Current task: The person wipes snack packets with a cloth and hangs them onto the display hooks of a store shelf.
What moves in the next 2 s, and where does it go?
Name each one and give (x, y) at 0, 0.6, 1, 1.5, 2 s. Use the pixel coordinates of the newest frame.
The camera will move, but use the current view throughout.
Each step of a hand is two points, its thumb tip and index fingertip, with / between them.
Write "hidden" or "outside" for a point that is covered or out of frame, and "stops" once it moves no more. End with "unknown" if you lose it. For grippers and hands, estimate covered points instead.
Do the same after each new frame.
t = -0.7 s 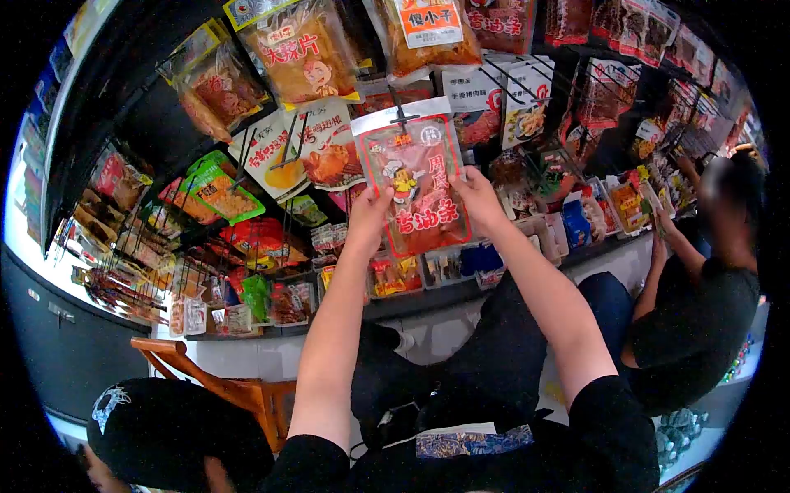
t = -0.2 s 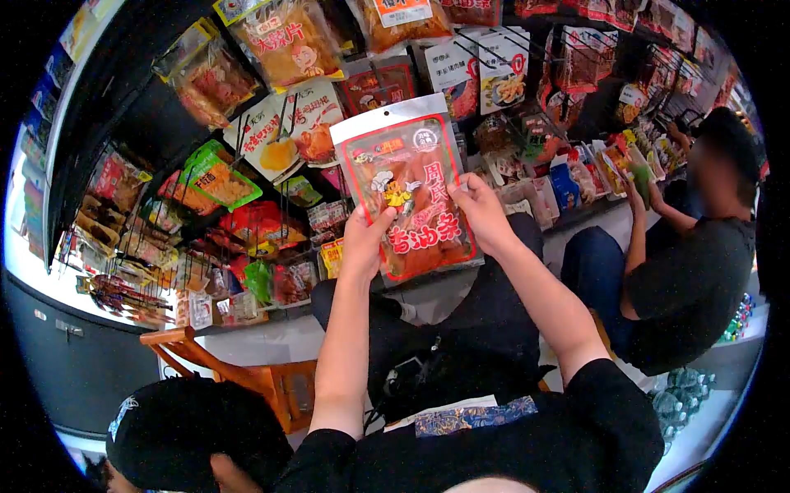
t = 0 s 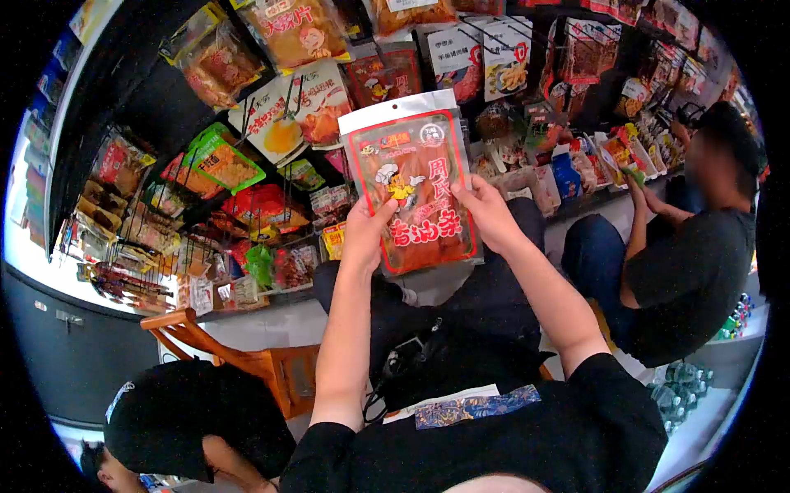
red snack packet with cartoon chef: (413, 189) (422, 227) (432, 260) (427, 243) (423, 236)
left hand: (394, 202)/(392, 188) (405, 241)/(408, 228) (412, 264)/(417, 263) (414, 255)/(412, 251) (410, 253)/(407, 246)
right hand: (454, 185)/(450, 184) (450, 232)/(446, 231) (445, 252)/(440, 252) (438, 241)/(442, 237) (438, 239)/(439, 231)

